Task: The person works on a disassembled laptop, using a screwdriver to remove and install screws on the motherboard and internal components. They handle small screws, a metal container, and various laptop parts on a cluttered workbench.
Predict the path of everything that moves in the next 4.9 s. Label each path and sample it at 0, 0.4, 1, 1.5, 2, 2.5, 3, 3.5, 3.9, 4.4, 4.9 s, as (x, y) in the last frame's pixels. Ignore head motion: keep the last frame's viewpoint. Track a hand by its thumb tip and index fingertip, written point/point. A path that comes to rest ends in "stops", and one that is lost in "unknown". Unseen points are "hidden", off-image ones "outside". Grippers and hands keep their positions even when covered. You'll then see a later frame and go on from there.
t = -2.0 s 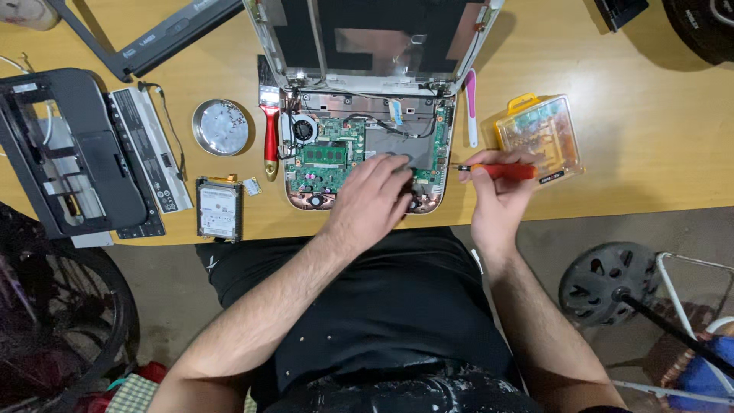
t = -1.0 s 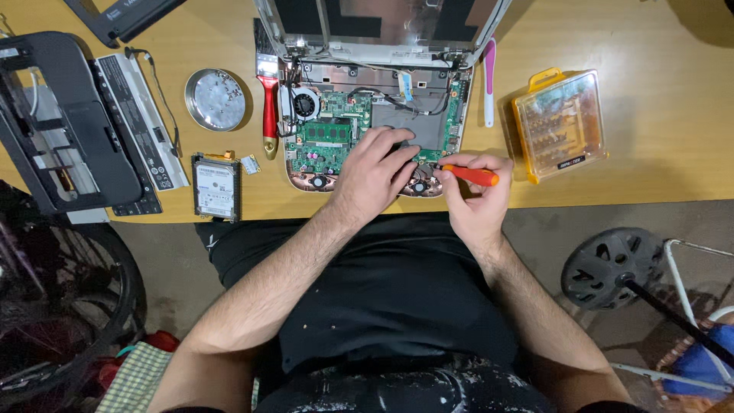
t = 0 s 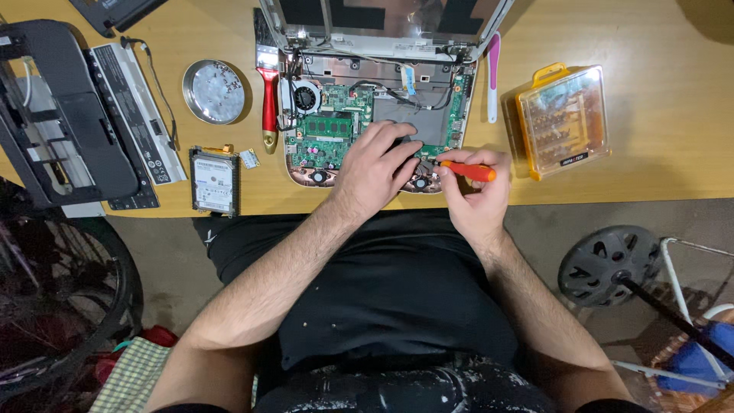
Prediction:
orange-red screwdriver: (466, 170) (466, 170) (463, 170) (446, 167) (443, 167) (439, 167) (429, 170) (429, 169) (426, 170) (428, 170) (435, 170)
right hand: (444, 164)/(468, 162) (444, 164)/(469, 161) (441, 164)/(465, 162) (433, 167)/(445, 160) (435, 158)/(458, 160) (430, 183)/(460, 165) (440, 177)/(453, 182) (445, 172)/(452, 181) (437, 170)/(442, 182) (436, 171)/(444, 177) (433, 171)/(444, 169)

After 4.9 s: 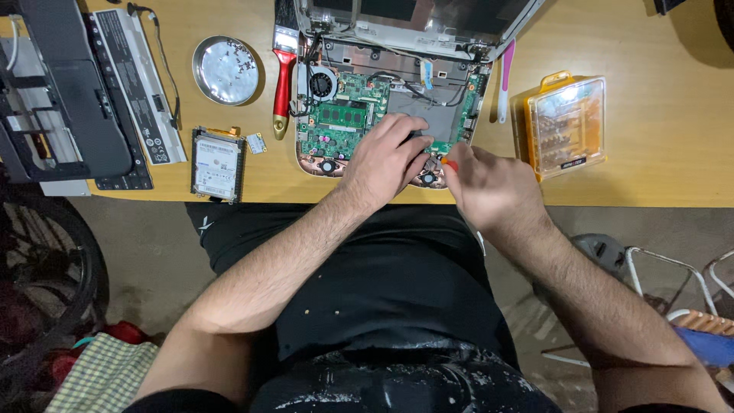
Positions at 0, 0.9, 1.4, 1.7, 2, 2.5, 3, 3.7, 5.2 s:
orange-red screwdriver: (450, 164) (448, 161) (489, 181) (485, 204) (473, 208) (434, 226) (407, 236) (352, 188) (264, 99)
round metal screw tin: (226, 70) (226, 70) (226, 70) (226, 70) (226, 70) (226, 70) (226, 70) (226, 70) (255, 97)
left hand: (427, 151)/(429, 141) (427, 151)/(429, 141) (428, 153)/(432, 140) (430, 153)/(435, 140) (434, 192)/(441, 188) (382, 219)/(388, 220) (363, 232)/(367, 226) (286, 181)/(283, 178) (263, 124)/(198, 68)
right hand: (448, 165)/(459, 163) (449, 166)/(460, 166) (476, 176)/(482, 175) (474, 201)/(476, 190) (464, 208)/(468, 200) (425, 229)/(425, 228) (392, 240)/(398, 226) (333, 198)/(331, 187) (251, 112)/(255, 87)

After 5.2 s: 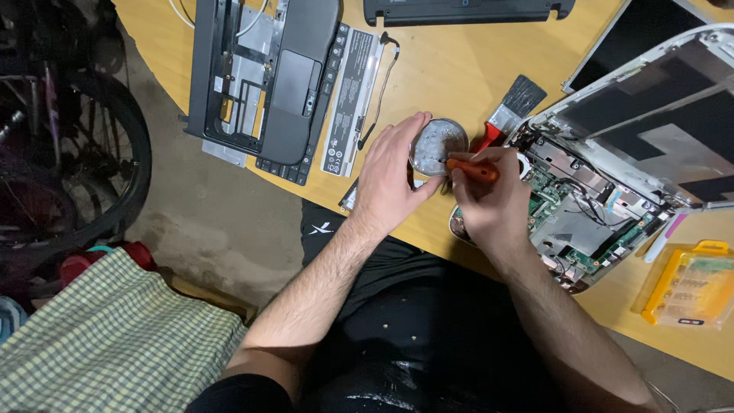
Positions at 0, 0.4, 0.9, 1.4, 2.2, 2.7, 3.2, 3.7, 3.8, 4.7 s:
orange-red screwdriver: (473, 170) (519, 178) (575, 223) (626, 271) (699, 299) (718, 264) (718, 262) (717, 260) (716, 260) (697, 248)
left hand: (438, 176)/(422, 116) (452, 180)/(448, 148) (525, 217)/(532, 214) (571, 253)/(567, 250) (579, 274)/(587, 259) (621, 278)/(653, 239) (620, 278)/(657, 238) (618, 280)/(656, 238) stops
right hand: (450, 173)/(472, 158) (508, 169)/(525, 169) (568, 215)/(584, 215) (600, 262)/(644, 266) (676, 276)/(721, 300) (704, 245)/outside (704, 243)/outside (705, 240)/outside (704, 243)/outside (692, 236)/(700, 248)

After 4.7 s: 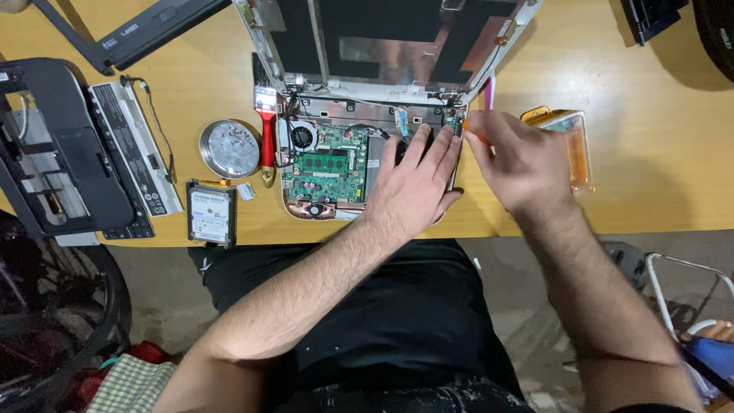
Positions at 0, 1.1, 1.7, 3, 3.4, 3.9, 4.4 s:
orange-red screwdriver: (477, 134) (475, 126) (472, 122) (475, 124) (464, 123) (464, 120) (476, 121)
right hand: (470, 125)/(476, 134) (495, 134)/(508, 129) (481, 126)/(494, 131) (475, 129)/(502, 131) (477, 136)/(488, 138) (466, 125)/(479, 123) (472, 123)/(481, 118)

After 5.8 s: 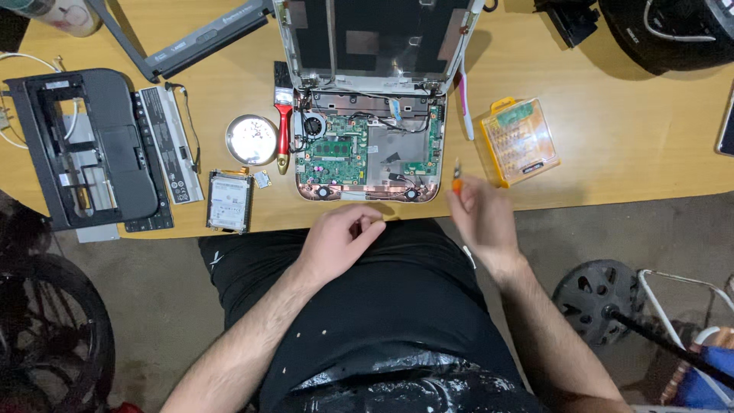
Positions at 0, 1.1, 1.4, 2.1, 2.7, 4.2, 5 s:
orange-red screwdriver: (458, 184) (458, 168) stops
thin speaker wire with connector: (401, 179) (409, 178) (409, 179) (412, 183) (413, 177) (415, 160) (417, 160)
left hand: (381, 225)/(381, 218) (401, 207)/(401, 197) (403, 197)/(400, 189) (404, 192)/(402, 185) (405, 186)/(406, 173) (411, 161)/(412, 161) (412, 161)/(411, 164)
right hand: (444, 196)/(454, 187) (423, 189)/(424, 184) (419, 194)/(421, 191) (425, 197)/(426, 192) (418, 189)/(416, 186) (417, 180)/(420, 181) (418, 178)/(420, 180)

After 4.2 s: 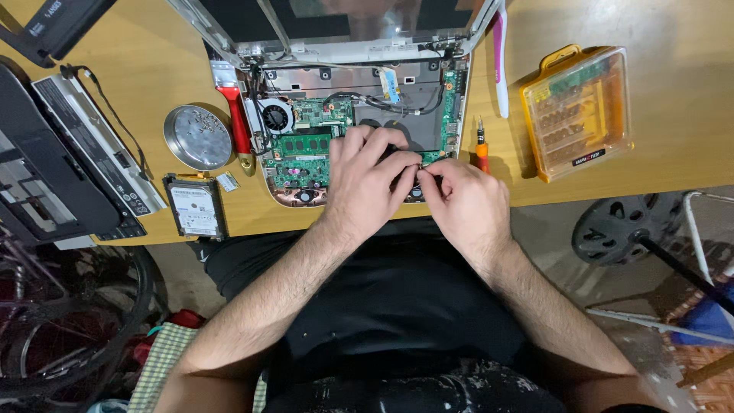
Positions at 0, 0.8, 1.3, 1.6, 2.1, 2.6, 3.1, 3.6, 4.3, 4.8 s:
orange-red screwdriver: (482, 151) (482, 151) (484, 160) (504, 183) (487, 160) (482, 169) (477, 172) stops
right hand: (425, 174)/(428, 175) (426, 175)/(428, 178) (475, 182)/(497, 163) (505, 191)/(511, 179) (459, 160)/(499, 150) (454, 163)/(490, 159) (449, 166)/(486, 162) (446, 168)/(482, 166) (441, 175)/(479, 172) (443, 174)/(478, 169)

